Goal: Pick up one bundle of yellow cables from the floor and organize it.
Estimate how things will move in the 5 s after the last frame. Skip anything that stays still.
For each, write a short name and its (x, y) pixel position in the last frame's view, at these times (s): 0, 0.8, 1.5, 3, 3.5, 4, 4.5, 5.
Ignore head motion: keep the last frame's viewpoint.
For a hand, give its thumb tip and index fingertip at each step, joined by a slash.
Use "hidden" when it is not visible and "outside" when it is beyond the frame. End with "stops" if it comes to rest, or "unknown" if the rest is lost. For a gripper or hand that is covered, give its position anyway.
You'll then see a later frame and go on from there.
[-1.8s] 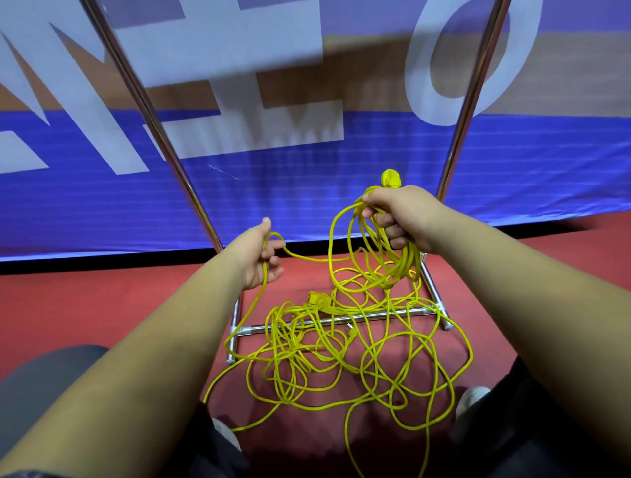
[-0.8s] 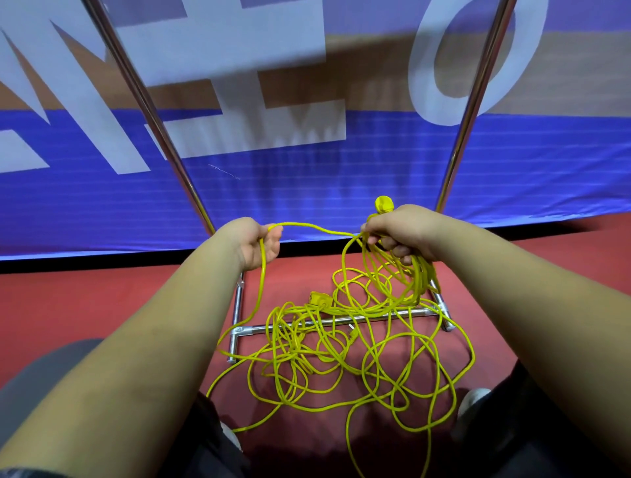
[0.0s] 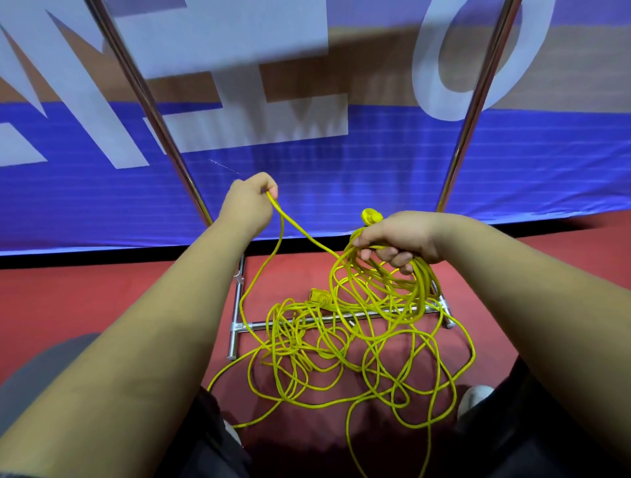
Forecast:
yellow extension cable: (380, 276) (375, 273) (379, 273) (365, 259) (351, 228) (363, 200) (376, 191) (375, 203)
left hand: (257, 200)/(277, 198) (303, 224)/(323, 224) (342, 254)/(349, 249) (332, 211)/(332, 210) (318, 191)/(332, 214) (326, 264)/(315, 278) (283, 245)/(277, 253) (289, 197)/(296, 193)
right hand: (355, 242)/(367, 256) (356, 259)/(375, 260) (349, 244)/(352, 252) (350, 226)/(333, 226) (352, 172)/(340, 176) (383, 128)/(372, 132) (401, 124)/(391, 127) (376, 143)/(371, 153)

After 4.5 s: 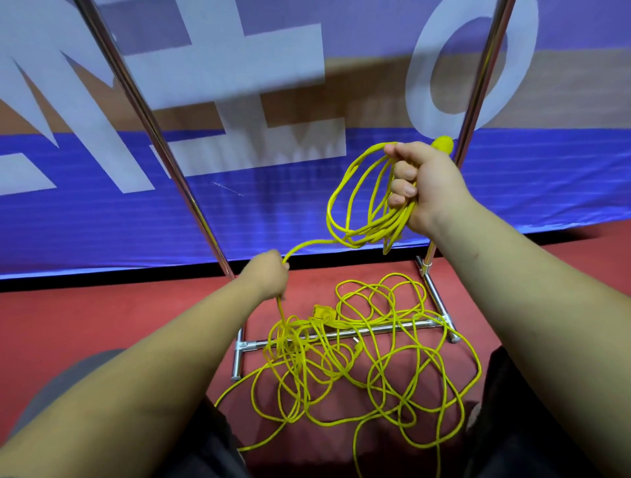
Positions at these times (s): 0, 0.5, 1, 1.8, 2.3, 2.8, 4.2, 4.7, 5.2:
yellow extension cable: (375, 212) (374, 224) (365, 240) (350, 246) (373, 214) (391, 276) (373, 257) (370, 257) (373, 245)
left hand: (285, 264)/(280, 273) (291, 219)/(297, 215) (321, 225)/(332, 215) (328, 245)/(317, 235) (302, 291)/(310, 296) (268, 169)/(281, 157) (341, 313)/(352, 314) (290, 345)/(297, 352) (287, 282)/(286, 289)
right hand: (396, 149)/(387, 153) (373, 168)/(368, 178) (343, 224)/(340, 216) (339, 217)/(350, 235) (378, 178)/(380, 199) (382, 231)/(385, 237) (365, 212)/(361, 217) (372, 194)/(368, 206) (371, 184)/(365, 200)

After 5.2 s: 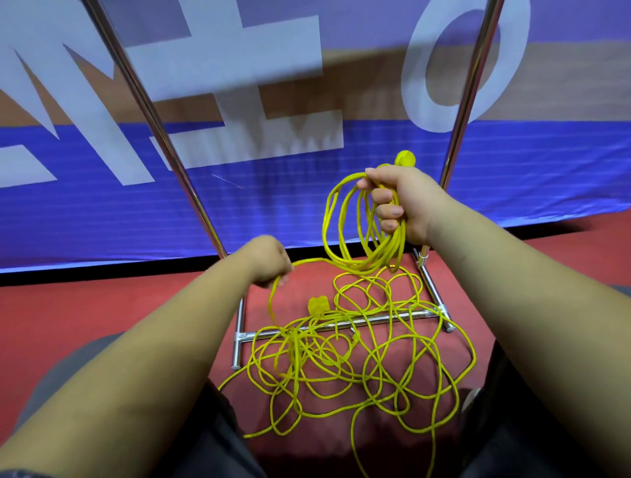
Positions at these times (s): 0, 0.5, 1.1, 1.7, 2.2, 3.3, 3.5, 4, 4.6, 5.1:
yellow extension cable: (370, 232) (359, 234) (342, 249) (364, 212) (377, 231) (370, 263) (366, 262) (366, 255) (362, 246) (372, 240)
left hand: (286, 270)/(285, 276) (307, 197)/(308, 200) (297, 201)/(299, 203) (318, 324)/(326, 321) (313, 236)/(319, 240) (328, 223)/(337, 232) (331, 220)/(348, 224) (339, 306)/(342, 306) (302, 321)/(300, 328) (266, 303)/(298, 311)
right hand: (367, 171)/(361, 187) (340, 204)/(343, 220) (326, 228)/(325, 239) (375, 167)/(369, 171) (376, 172)/(366, 195) (363, 219)/(358, 225) (359, 207)/(344, 229) (357, 205)/(355, 210) (365, 191)/(362, 196) (381, 182)/(376, 187)

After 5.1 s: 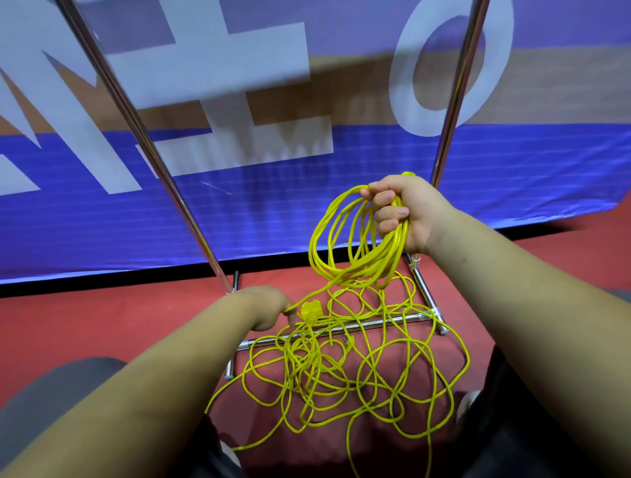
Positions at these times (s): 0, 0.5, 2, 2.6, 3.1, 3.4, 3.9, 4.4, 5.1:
yellow extension cable: (363, 246) (371, 248) (360, 250) (345, 257) (349, 252) (342, 243) (344, 257) (347, 239) (357, 226)
left hand: (257, 312)/(290, 319) (279, 210)/(286, 214) (330, 255)/(332, 252) (317, 204)/(318, 211) (315, 264)/(320, 268) (310, 271)/(312, 269) (312, 318)/(307, 313) (328, 315)/(326, 306) (309, 203)/(304, 226)
right hand: (370, 189)/(365, 194) (362, 199)/(359, 205) (344, 210)/(342, 214) (330, 220)/(326, 226) (335, 206)/(334, 219) (333, 207)/(327, 212) (333, 212)/(325, 219) (354, 185)/(344, 191) (381, 176)/(378, 181)

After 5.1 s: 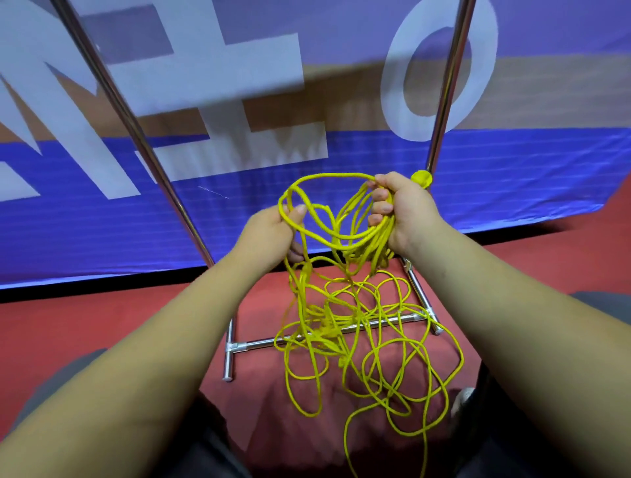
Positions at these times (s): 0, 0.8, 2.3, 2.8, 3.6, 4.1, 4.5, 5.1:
yellow extension cable: (350, 229) (345, 233) (348, 267) (349, 279) (344, 254) (352, 274) (388, 293) (368, 286)
left hand: (304, 207)/(300, 229) (276, 245)/(273, 260) (259, 229)/(257, 235) (283, 227)/(302, 223) (286, 289)/(286, 289) (267, 233)/(267, 236) (256, 190)/(279, 173) (305, 220)/(320, 218)
right hand: (373, 180)/(370, 185) (357, 184)/(356, 192) (338, 234)/(355, 237) (327, 244)/(334, 247) (334, 222)/(347, 228) (328, 255)/(359, 258) (354, 277)/(369, 279) (336, 261)/(343, 262)

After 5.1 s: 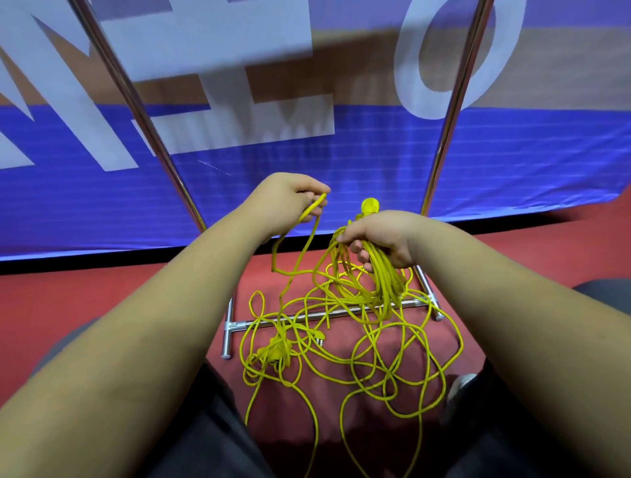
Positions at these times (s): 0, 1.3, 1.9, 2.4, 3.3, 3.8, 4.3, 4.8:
yellow extension cable: (373, 268) (352, 258) (355, 246) (353, 244) (345, 238) stops
left hand: (309, 197)/(325, 195) (338, 215)/(321, 215) (334, 254)/(330, 256) (309, 250)/(295, 247) (283, 195)/(285, 204) (284, 198)/(280, 204) (288, 175)/(284, 180) (306, 187)/(301, 184)
right hand: (339, 241)/(347, 242) (345, 215)/(338, 223) (347, 190)/(343, 201) (345, 194)/(350, 202) (332, 186)/(334, 208) (341, 174)/(342, 199) (335, 193)/(330, 208) (335, 176)/(335, 202)

